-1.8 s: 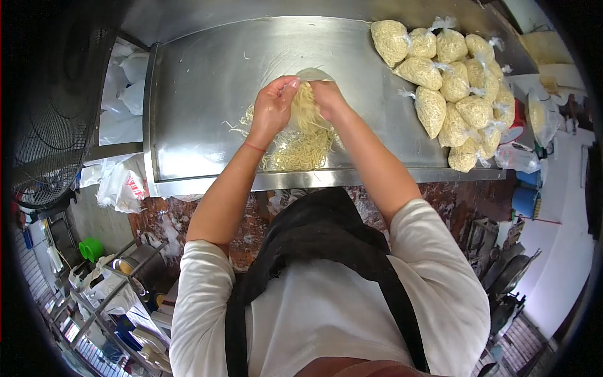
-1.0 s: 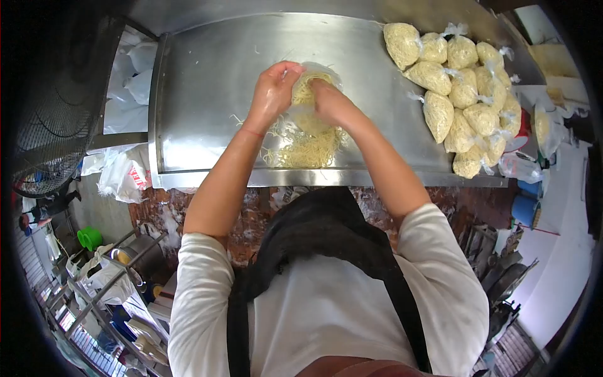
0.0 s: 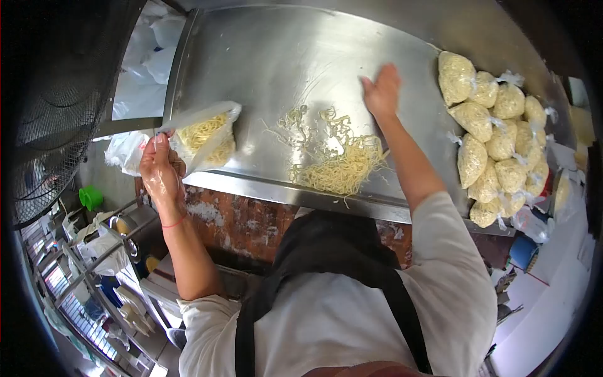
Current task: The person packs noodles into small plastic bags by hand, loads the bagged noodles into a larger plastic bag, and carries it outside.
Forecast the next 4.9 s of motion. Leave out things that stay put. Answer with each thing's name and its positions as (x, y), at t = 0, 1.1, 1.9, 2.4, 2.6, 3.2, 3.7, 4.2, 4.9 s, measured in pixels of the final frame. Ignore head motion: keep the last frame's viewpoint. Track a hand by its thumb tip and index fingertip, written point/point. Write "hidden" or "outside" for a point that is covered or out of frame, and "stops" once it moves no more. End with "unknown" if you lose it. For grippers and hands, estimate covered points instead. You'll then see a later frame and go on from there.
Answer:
small clear plastic bag for noodles: (203, 138) (291, 91) (327, 110) (328, 114) (331, 115) (328, 122) (320, 117) (285, 128) (324, 127)
pile of loose yellow noodles: (341, 168) (356, 157) (343, 173) (325, 171) (329, 161) (314, 107) hidden hidden hidden
left hand: (160, 134)/(172, 132) (229, 69)/(245, 66) (289, 89)/(302, 89) (298, 96)/(308, 95) (302, 101)/(312, 102) (310, 101)/(315, 98) (276, 83)/(279, 86) (231, 68)/(245, 76) (270, 79)/(285, 81)
right hand: (364, 78)/(388, 65) (315, 184)/(301, 172) (394, 191)/(393, 165) (334, 186)/(321, 175) (334, 168)/(333, 152) (313, 105)/(313, 94) (363, 83)/(360, 77) (341, 142)/(355, 116) (371, 162)/(372, 141)

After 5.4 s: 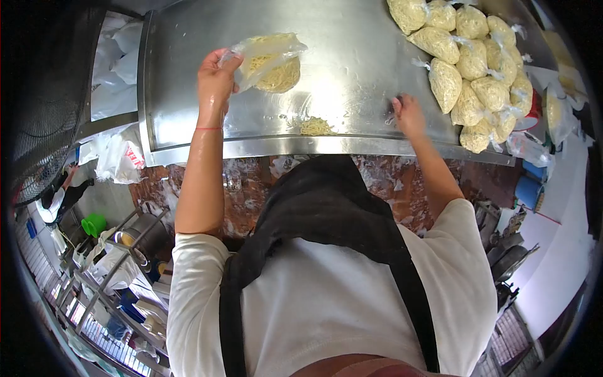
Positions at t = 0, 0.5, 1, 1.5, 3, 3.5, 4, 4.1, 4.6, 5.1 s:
small clear plastic bag for noodles: (270, 64) (269, 65) (256, 70) (260, 69) (301, 84) (313, 89) (295, 91) (299, 92) (298, 80) (297, 93)
left hand: (238, 51)/(236, 54) (232, 47)/(235, 51) (227, 54)/(234, 56) (236, 55)/(237, 61) (254, 65)/(260, 68) (301, 82)/(294, 72) (279, 50)/(276, 56) (276, 54)/(274, 61) (256, 49)/(259, 56) (287, 85)/(276, 65)
right hand: (387, 100)/(395, 96) (303, 143)/(308, 135) (245, 50)/(247, 54) (356, 86)/(356, 67) (311, 87)/(304, 74) (346, 26)/(344, 28) (293, 81)/(300, 50) (308, 87)/(312, 52) (321, 93)/(334, 49) (271, 73)/(271, 67)

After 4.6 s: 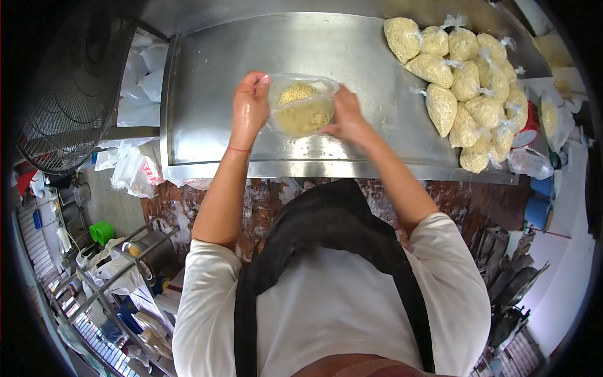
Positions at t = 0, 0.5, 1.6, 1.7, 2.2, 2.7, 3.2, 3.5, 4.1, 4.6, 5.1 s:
small clear plastic bag for noodles: (302, 107) (301, 118) (306, 98) (303, 81) (297, 97) (306, 94) (318, 117) (314, 102) (383, 108) (502, 204) (509, 245)
left hand: (266, 78)/(269, 85) (294, 112)/(284, 93) (251, 80)/(264, 81) (275, 88)/(289, 97) (299, 121)/(299, 121) (289, 117)/(293, 107) (296, 106)/(296, 93) (309, 111)/(312, 106) (379, 114)/(387, 111) (501, 190)/(508, 184) (509, 203)/(510, 201)
right hand: (324, 119)/(333, 79) (279, 100)/(279, 95) (281, 98)/(281, 100) (287, 103)/(292, 98) (309, 109)/(308, 109) (299, 112)/(292, 107) (303, 114)/(299, 104) (319, 114)/(317, 106) (389, 121)/(394, 117) (512, 191)/(510, 189) (508, 254)/(507, 252)

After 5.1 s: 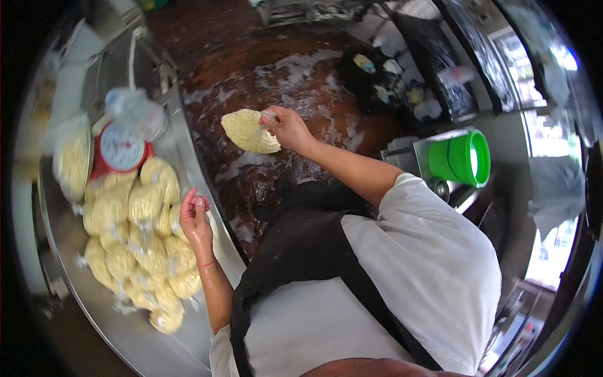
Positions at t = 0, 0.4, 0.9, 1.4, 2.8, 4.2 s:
small clear plastic bag for noodles: (251, 131) (348, 111) (414, 94) hidden hidden hidden
clear pack of plastic bags: (138, 112) (138, 112) (138, 112) (138, 112) (134, 115) (316, 376)
left hand: (200, 199)/(196, 188) (251, 114)/(248, 108) (258, 124)/(253, 121) (269, 116)/(266, 113) (199, 253)/(194, 251) (375, 336)/(371, 336)
right hand: (266, 120)/(264, 123) (359, 106)/(357, 108) (425, 92)/(424, 90) (386, 116)/(384, 115) (125, 103)/(115, 83) outside

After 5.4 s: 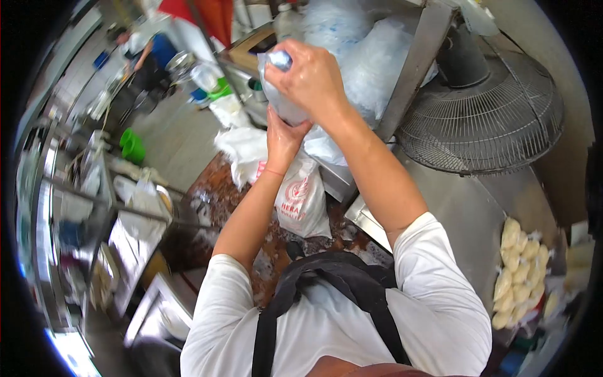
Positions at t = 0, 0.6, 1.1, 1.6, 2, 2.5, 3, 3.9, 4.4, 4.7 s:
clear pack of plastic bags: (283, 90) (332, 56) hidden hidden hidden hidden hidden hidden hidden hidden
large white plastic bag: hidden hidden hidden hidden hidden hidden hidden outside (508, 354) (527, 321)
left hand: (312, 121)/(281, 100) (330, 98)/(311, 71) (352, 219)/(358, 200) (400, 361)/(413, 356) (415, 375)/(426, 372) outside unknown
right hand: (271, 66)/(281, 54) (362, 252)/(372, 239) (391, 360)/(404, 355) unknown

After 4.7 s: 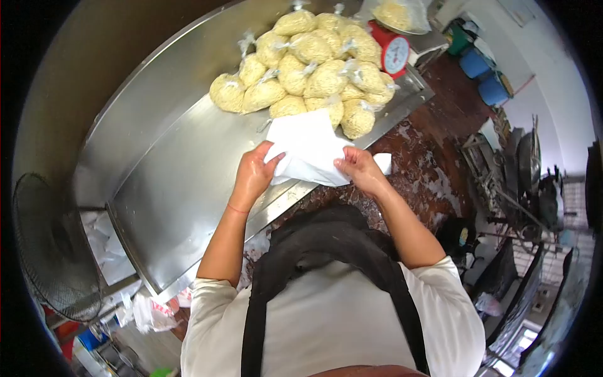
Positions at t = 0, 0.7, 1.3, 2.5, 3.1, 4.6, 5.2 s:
large white plastic bag: (309, 149) (276, 116) (295, 87) (276, 88) (312, 83) (307, 143) (259, 84)
tied bag of yellow noodles: (326, 79) (326, 79) (326, 79) (326, 79) (326, 79) (327, 80) (376, 57)
left hand: (283, 154)/(277, 149) (250, 123)/(244, 127) (300, 118)/(285, 120) (241, 110)/(238, 105) (277, 114)/(272, 112) (246, 134)/(249, 139) (200, 101)/(210, 98)
right hand: (335, 163)/(337, 166) (291, 114)/(289, 112) (285, 112)/(298, 119) (317, 129)/(309, 79) (302, 104)/(294, 83) (337, 76)/(341, 85) (417, 39)/(412, 54)

